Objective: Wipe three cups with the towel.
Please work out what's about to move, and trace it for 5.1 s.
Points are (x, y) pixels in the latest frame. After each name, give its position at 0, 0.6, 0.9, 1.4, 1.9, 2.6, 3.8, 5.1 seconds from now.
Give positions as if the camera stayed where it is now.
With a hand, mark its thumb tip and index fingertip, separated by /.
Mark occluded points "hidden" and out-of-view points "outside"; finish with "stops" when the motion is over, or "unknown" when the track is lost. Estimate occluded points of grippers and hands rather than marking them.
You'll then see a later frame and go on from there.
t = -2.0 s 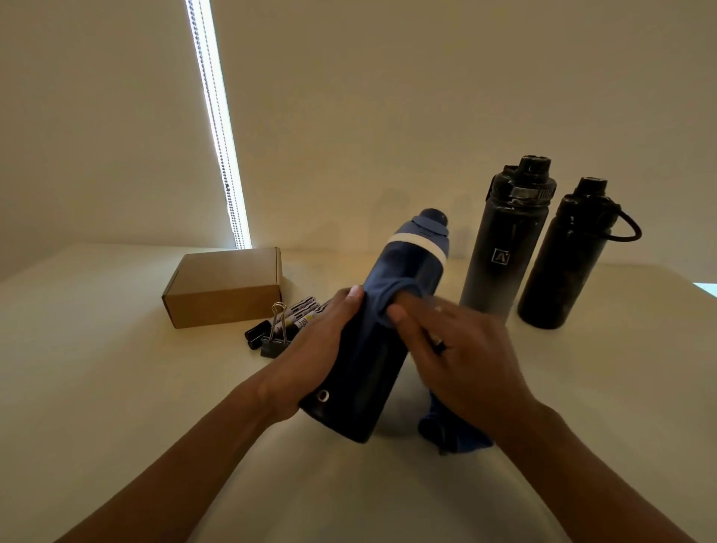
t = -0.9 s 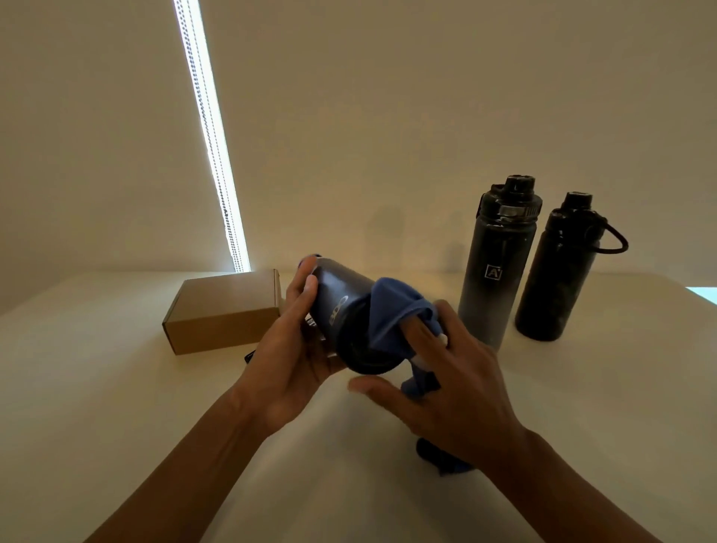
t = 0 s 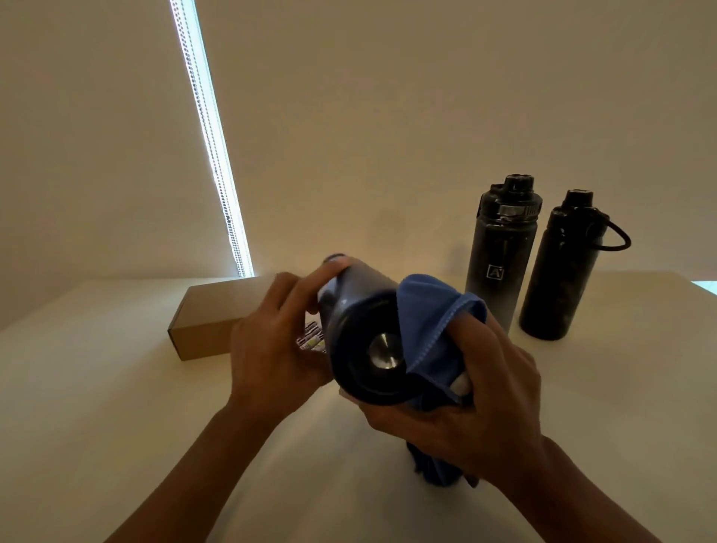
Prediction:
navy bottle with blue lid and white band: (361, 313) (342, 315) (332, 311) (333, 320) (303, 308) (344, 298) (335, 295) (331, 326)
blue towel: (431, 330) (426, 302) (401, 298) (437, 387) (456, 407) (448, 450) (448, 416) (420, 406)
left hand: (360, 335)/(329, 264) (367, 367)/(330, 273) (362, 364)/(319, 273) (365, 369)/(330, 275) (339, 341)/(312, 264) (352, 320)/(313, 240) (332, 297)/(341, 283) (369, 363)/(321, 286)
right hand: (367, 405)/(419, 309) (393, 336)/(419, 257) (391, 337)/(396, 295) (443, 302)/(422, 316) (443, 290)/(432, 306) (382, 347)/(381, 368) (412, 321)/(411, 336) (417, 351)/(391, 321)

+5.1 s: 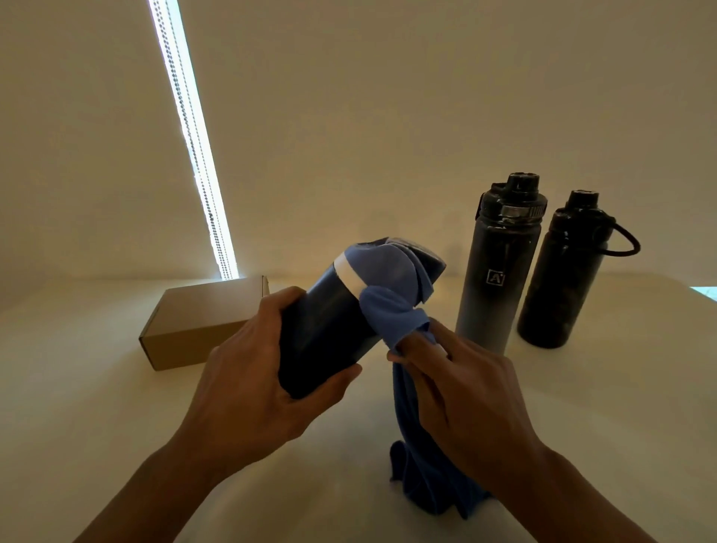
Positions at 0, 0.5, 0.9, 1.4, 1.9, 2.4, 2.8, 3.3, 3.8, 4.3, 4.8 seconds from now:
navy bottle with blue lid and white band: (317, 339) (316, 347) (315, 346) (319, 346) (316, 345) (310, 340) (316, 351) (316, 349) (321, 351) (318, 362) (316, 358)
blue towel: (417, 431) (426, 412) (421, 412) (414, 419) (431, 414) (406, 410) (410, 426) (411, 425) (412, 425) (417, 418) (417, 424)
left hand: (359, 382)/(307, 293) (361, 392)/(314, 305) (359, 386)/(306, 296) (355, 392)/(323, 309) (355, 394)/(315, 307) (349, 383)/(309, 295) (341, 398)/(318, 309) (350, 400)/(316, 305) (359, 400)/(313, 297) (357, 402)/(333, 314) (357, 406)/(323, 307)
right hand: (413, 367)/(384, 334) (432, 336)/(417, 329) (427, 336)/(414, 321) (410, 354)/(407, 335) (434, 332)/(424, 311) (405, 350)/(398, 343) (404, 351)/(399, 347) (405, 352)/(393, 333) (408, 350)/(400, 341) (413, 348)/(407, 340) (413, 342)/(408, 338)

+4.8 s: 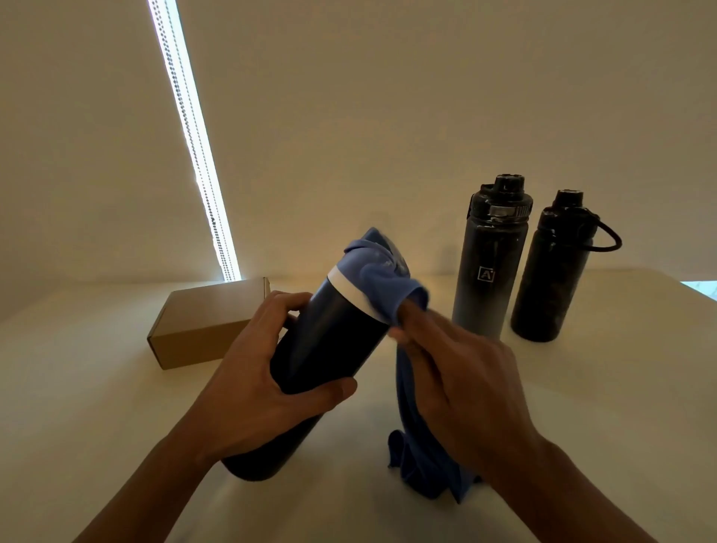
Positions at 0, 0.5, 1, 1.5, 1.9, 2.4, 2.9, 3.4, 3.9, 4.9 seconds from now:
navy bottle with blue lid and white band: (316, 350) (325, 352) (330, 352) (334, 353) (318, 353) (302, 346) (309, 344) (311, 344) (310, 341) (321, 348)
blue towel: (410, 409) (423, 403) (435, 410) (433, 437) (417, 427) (403, 401) (382, 412) (396, 440) (404, 411) (417, 420)
left hand: (355, 394)/(322, 303) (360, 402)/(330, 308) (367, 398)/(334, 305) (371, 401)/(337, 311) (360, 380)/(321, 300) (336, 383)/(299, 289) (348, 383)/(307, 286) (351, 390)/(309, 293) (345, 387)/(312, 295) (357, 394)/(324, 291)
right hand: (405, 333)/(402, 331) (410, 324)/(400, 294) (422, 316)/(413, 283) (406, 336)/(396, 286) (398, 333)/(393, 328) (399, 337)/(382, 307) (361, 353)/(361, 319) (395, 339)/(386, 292) (403, 332)/(362, 297) (389, 327)/(396, 363)

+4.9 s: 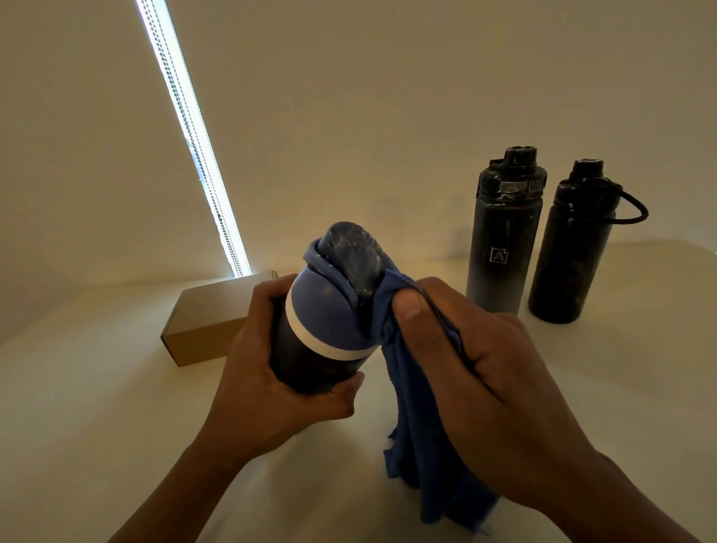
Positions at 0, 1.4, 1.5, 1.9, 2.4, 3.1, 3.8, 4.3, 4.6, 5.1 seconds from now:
navy bottle with blue lid and white band: (323, 341) (322, 332) (325, 332) (325, 325) (317, 331) (322, 340) (329, 344) (331, 349) (341, 359) (357, 378)
blue towel: (423, 414) (412, 418) (414, 415) (419, 412) (413, 417) (415, 421) (445, 429) (445, 415) (452, 422) (461, 433)
left hand: (363, 387)/(321, 283) (358, 385)/(326, 288) (353, 382)/(326, 288) (360, 381)/(316, 271) (350, 382)/(309, 269) (352, 396)/(320, 280) (357, 404)/(329, 285) (361, 408)/(334, 288) (364, 416)/(343, 312) (376, 441)/(359, 325)
right hand: (391, 317)/(399, 355) (388, 340)/(378, 323) (394, 339)/(381, 317) (411, 315)/(400, 296) (390, 333)/(380, 321) (383, 335)/(364, 348) (403, 326)/(385, 324) (434, 302)/(395, 270) (442, 309)/(397, 286) (450, 305)/(404, 307)

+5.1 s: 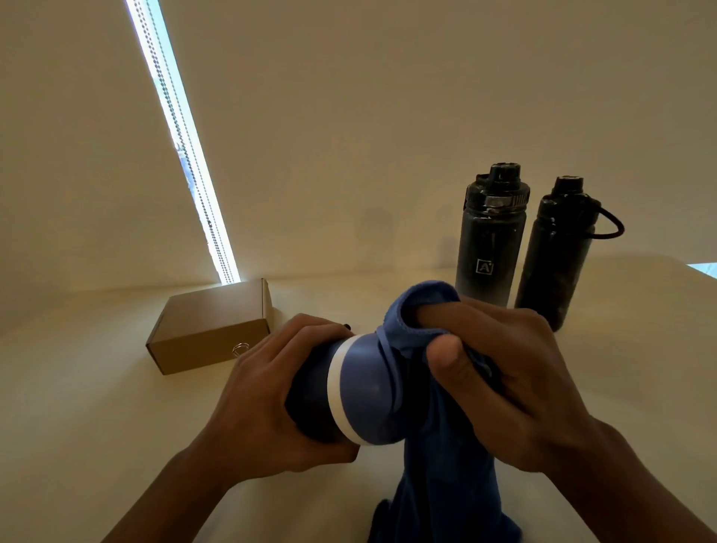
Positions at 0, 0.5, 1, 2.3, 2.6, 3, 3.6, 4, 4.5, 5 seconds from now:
navy bottle with blue lid and white band: (345, 387) (343, 384) (325, 363) (296, 336) (310, 334) (298, 338) (320, 341) (319, 356) (313, 355) (310, 355)
blue towel: (445, 442) (451, 423) (446, 416) (413, 412) (432, 412) (420, 414) (450, 402) (389, 423) (400, 427) (406, 457)
left hand: (363, 451)/(348, 334) (365, 446)/(347, 331) (355, 425)/(328, 311) (340, 406)/(291, 285) (325, 394)/(294, 281) (335, 391)/(316, 315) (330, 378)/(293, 285) (313, 342)/(293, 285) (295, 340)/(307, 297) (286, 331)/(284, 296)
right hand: (435, 317)/(391, 318) (446, 289)/(449, 347) (441, 286)/(439, 343) (400, 336)/(377, 340) (413, 321)/(400, 321) (401, 326)/(396, 347) (439, 290)/(410, 311) (365, 351)/(388, 375) (373, 349)/(394, 381) (378, 340)/(391, 378)

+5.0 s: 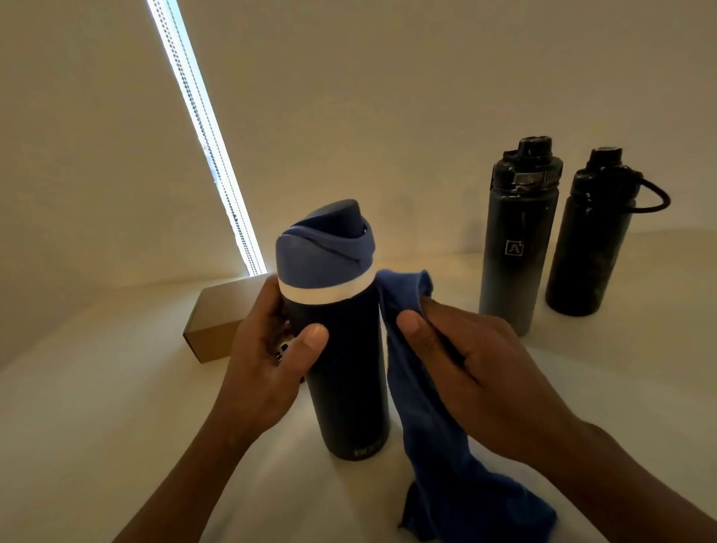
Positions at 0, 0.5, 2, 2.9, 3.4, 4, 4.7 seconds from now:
navy bottle with blue lid and white band: (338, 339) (341, 338) (339, 230) stops
blue towel: (439, 437) (470, 460) (467, 459) (467, 459) (467, 459) (470, 460) (476, 429)
black-to-gray gradient bottle with A logo: (518, 238) (518, 238) (518, 238) (427, 267) (345, 310) (298, 280) (302, 283)
left hand: (315, 314)/(311, 283) (357, 344)/(322, 278) (378, 296)/(374, 286) (354, 317)/(354, 301) (345, 309)/(348, 298) (279, 280)/(304, 284) (284, 283)/(309, 286)
right hand: (407, 323)/(421, 360) (441, 370)/(447, 375) (524, 288)/(538, 316) (426, 346)/(444, 307) (359, 381)/(379, 349) (453, 384)/(471, 381) (481, 312)/(512, 323)

